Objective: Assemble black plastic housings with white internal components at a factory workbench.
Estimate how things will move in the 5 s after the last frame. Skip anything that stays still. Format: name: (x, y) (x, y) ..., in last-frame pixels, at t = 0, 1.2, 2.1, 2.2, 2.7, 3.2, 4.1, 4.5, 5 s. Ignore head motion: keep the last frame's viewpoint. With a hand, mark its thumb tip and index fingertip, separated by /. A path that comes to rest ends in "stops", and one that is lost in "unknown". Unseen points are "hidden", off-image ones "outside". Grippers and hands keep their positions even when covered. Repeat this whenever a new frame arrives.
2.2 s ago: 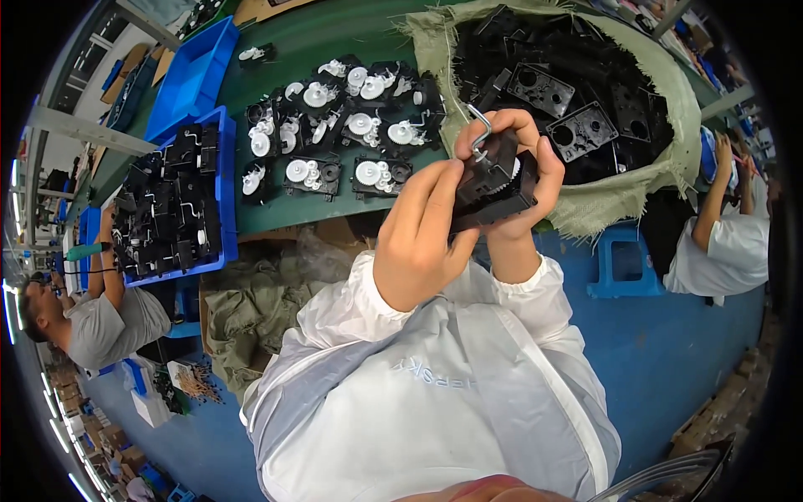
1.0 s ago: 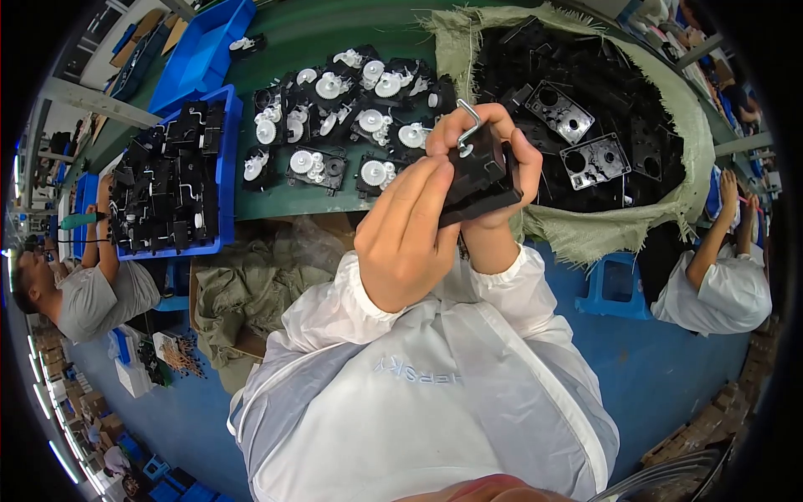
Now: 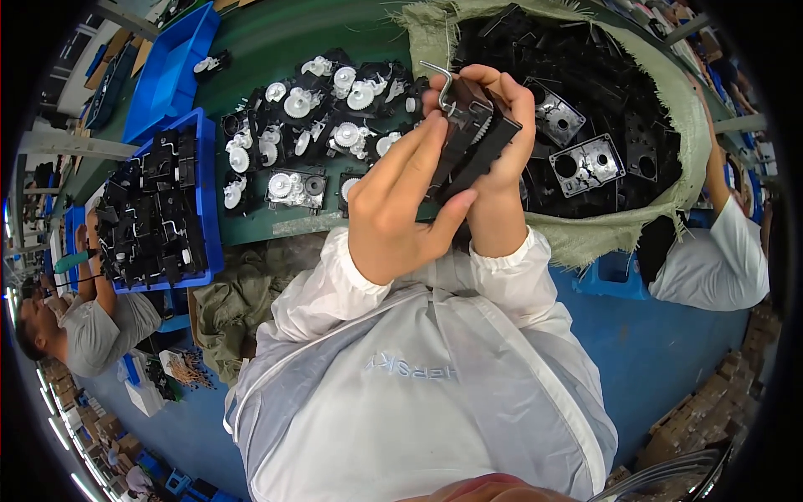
black housing with white gears and crank: (462, 125) (383, 100) (170, 95) (170, 99) (168, 97) stops
black plastic cover: (484, 156) (406, 99) (173, 91) (173, 95) (170, 93) stops
black housing with white gears and crank: (211, 63) (211, 63) (211, 63) (211, 63) (217, 56) (318, 14) (396, 129) (397, 121) (403, 117)
black plastic cover: (555, 115) (555, 115) (555, 115) (555, 115) (555, 115) (553, 108) (543, 122) (477, 126) (456, 126)
left hand: (464, 200)/(449, 134) (413, 174)/(391, 111) (167, 94)/(157, 102) (167, 86)/(155, 90) (208, 83)/(206, 59) (317, 77)/outside (402, 183)/(400, 75) (422, 169)/(398, 55) (415, 144)/(372, 63)
right hand: (513, 87)/(467, 71) (444, 81)/(410, 50) (529, 189)/(516, 174) (529, 193)/(518, 178) (584, 187)/(584, 169) (569, 131)/(569, 86) (512, 153)/(536, 65) (474, 113)/(459, 67) (463, 95)/(437, 73)

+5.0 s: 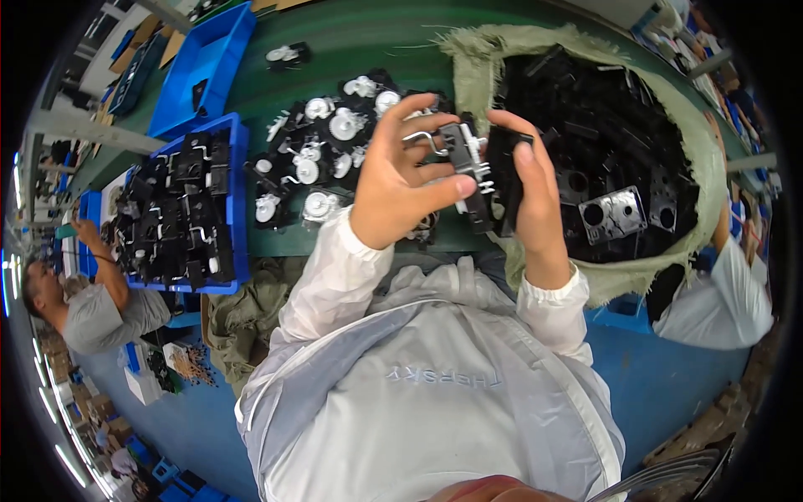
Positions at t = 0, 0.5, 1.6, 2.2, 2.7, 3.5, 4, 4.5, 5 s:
black housing with white gears and crank: (467, 169) (467, 170) (466, 169) (459, 165) (472, 142) (477, 167) (469, 171) stops
black plastic cover: (506, 176) (501, 178) (496, 173) (485, 175) (497, 165) (489, 204) (486, 206) (477, 198) (475, 190)
left hand: (468, 191)/(429, 100) (467, 192)/(428, 98) (465, 192)/(430, 106) (468, 192)/(434, 112) (476, 204)/(465, 139) (453, 212)/(450, 163) (445, 216)/(441, 172) (443, 209)/(439, 164) (442, 212)/(442, 163)
right hand: (516, 147)/(491, 119) (510, 144)/(483, 119) (500, 140)/(475, 118) (491, 142)/(464, 117) (544, 136)/(500, 90) (530, 145)/(473, 116) (519, 142)/(468, 110) (512, 146)/(469, 129) (512, 157)/(475, 134)

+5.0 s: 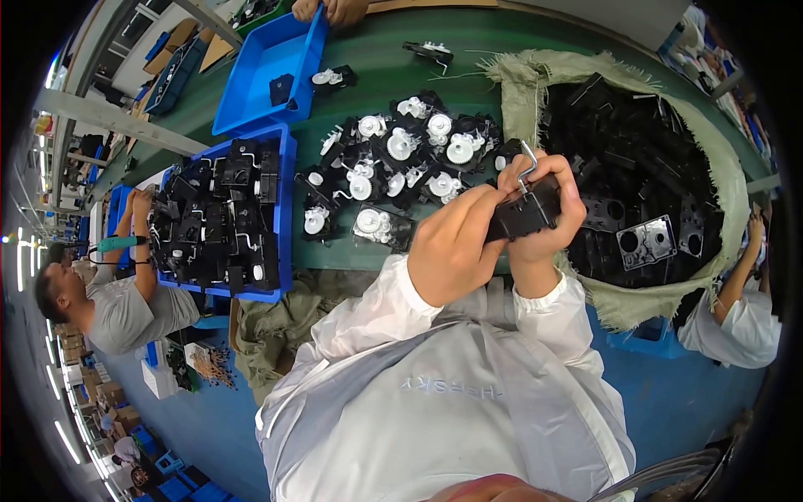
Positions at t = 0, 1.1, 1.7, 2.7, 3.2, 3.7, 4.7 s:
black housing with white gears and crank: (522, 201) hidden hidden hidden (339, 81) stops
black plastic cover: (529, 217) hidden hidden hidden (338, 77) stops
black housing with white gears and crank: (333, 79) (333, 79) (424, 54) (469, 61) (442, 106) (429, 103) (429, 103)
left hand: (495, 236)/(501, 190) (376, 84)/(393, 41) (378, 83)/(402, 51) (428, 106)/(429, 52) (443, 137)/(418, 86) (447, 99)/(415, 76) (401, 105)/(400, 94)
right hand: (563, 186)/(530, 164) (606, 233)/(601, 214) (622, 270)/(623, 253) (624, 277)/(626, 263) (619, 273)/(620, 257) (625, 277)/(627, 263) (651, 290)/(654, 278)

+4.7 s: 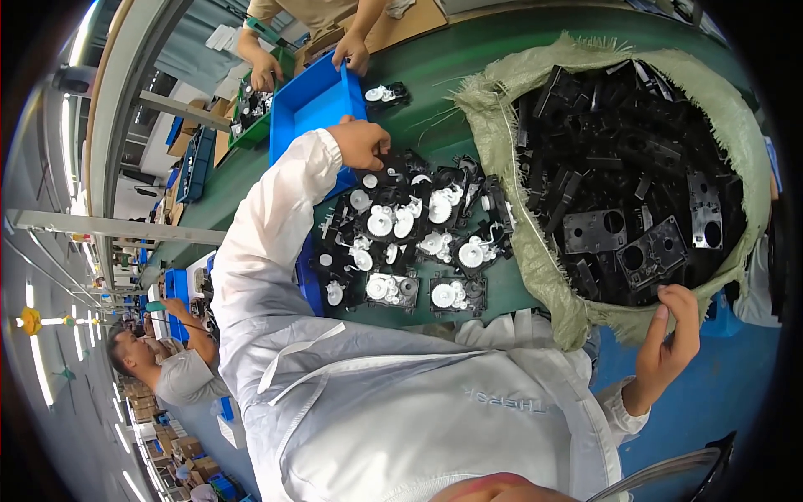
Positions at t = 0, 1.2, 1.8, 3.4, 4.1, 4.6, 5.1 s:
black housing with white gears and crank: (386, 95) (386, 97) (415, 92) (418, 320) (417, 300) (422, 301) (425, 285)
black plastic cover: (651, 252) (651, 252) (651, 255) (517, 293) (485, 272) (470, 270) (470, 270)
left hand: (381, 170)/(380, 158) (371, 118)/(367, 93) (390, 113)/(400, 68) (456, 332)/(361, 278) (441, 294)/(351, 239) (458, 296)/(368, 232) (463, 288)/(384, 228)
right hand: (660, 309)/(660, 296) (667, 307)/(676, 288) (652, 273)/(680, 229) (505, 300)/(503, 225) (501, 253)/(495, 189) (480, 245)/(469, 198) (480, 241)/(467, 198)

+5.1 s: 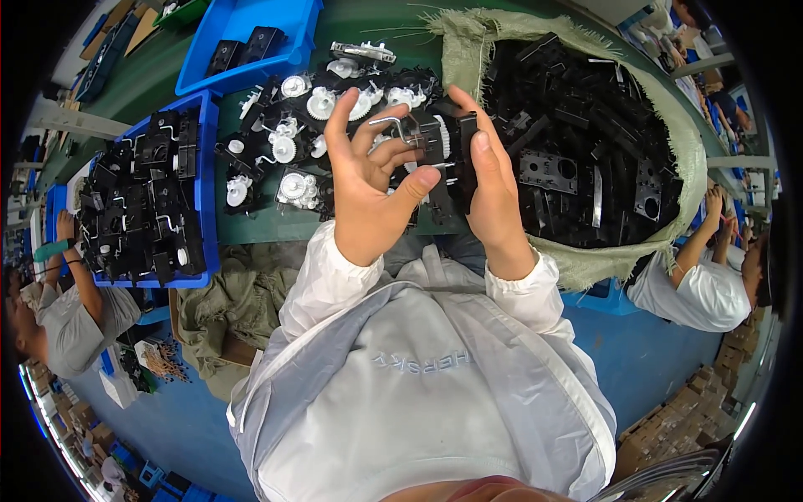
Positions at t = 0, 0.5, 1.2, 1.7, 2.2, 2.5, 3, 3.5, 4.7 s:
black housing with white gears and crank: (363, 53) (363, 53) (363, 53) (363, 53) (363, 53) (369, 53) (370, 45) outside (524, 160)
black housing with white gears and crank: (430, 151) (431, 135) (440, 170) (260, 0) (284, 12) stops
black plastic cover: (462, 157) (462, 149) (451, 171) outside (284, 9) stops
black plastic cover: (548, 171) (548, 171) (548, 171) (548, 171) (548, 171) (548, 171) (548, 171) (545, 166) (546, 142)
left hand: (441, 180)/(352, 96) (448, 180)/(398, 116) (420, 210)/(421, 159) (261, 2)/(249, 8) (330, 25)/(303, 22) (361, 55)/(333, 45) (355, 51)/(344, 29) (395, 7)/outside (488, 214)/(465, 125)
right hand: (473, 133)/(451, 94) (477, 135)/(459, 87) (491, 130)/(441, 102) (531, 173)/(522, 143) (585, 213)/(586, 194) (583, 211)/(584, 192) (602, 200)/(609, 184) (559, 187)/(560, 145) (571, 149)/(525, 115)

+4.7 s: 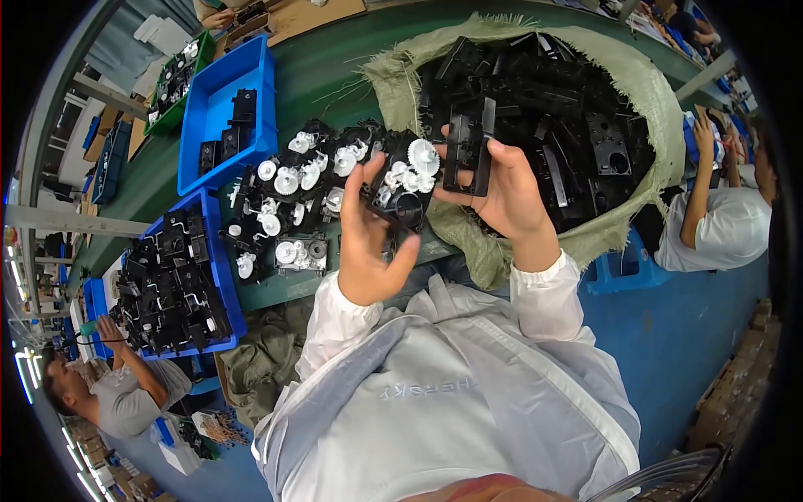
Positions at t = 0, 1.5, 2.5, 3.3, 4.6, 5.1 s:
black housing with white gears and crank: (404, 182) (393, 185) (397, 177) (423, 190) (212, 121) (212, 121)
black plastic cover: (468, 148) (430, 177) (429, 185) (435, 185) (211, 117) (211, 117)
black housing with white gears and crank: hidden hidden (320, 85) (320, 85) (292, 88) (284, 55)
left hand: (421, 235)/(361, 171) (390, 210)/(353, 189) (403, 208)/(362, 186) (413, 230)/(382, 185) (291, 107)/(286, 103) (264, 52)/(256, 51)
right hand: (492, 143)/(445, 130) (425, 188)/(411, 159) (423, 185)/(402, 163) (450, 141)/(406, 149) (533, 192)/(534, 174) (501, 206)/(506, 185)

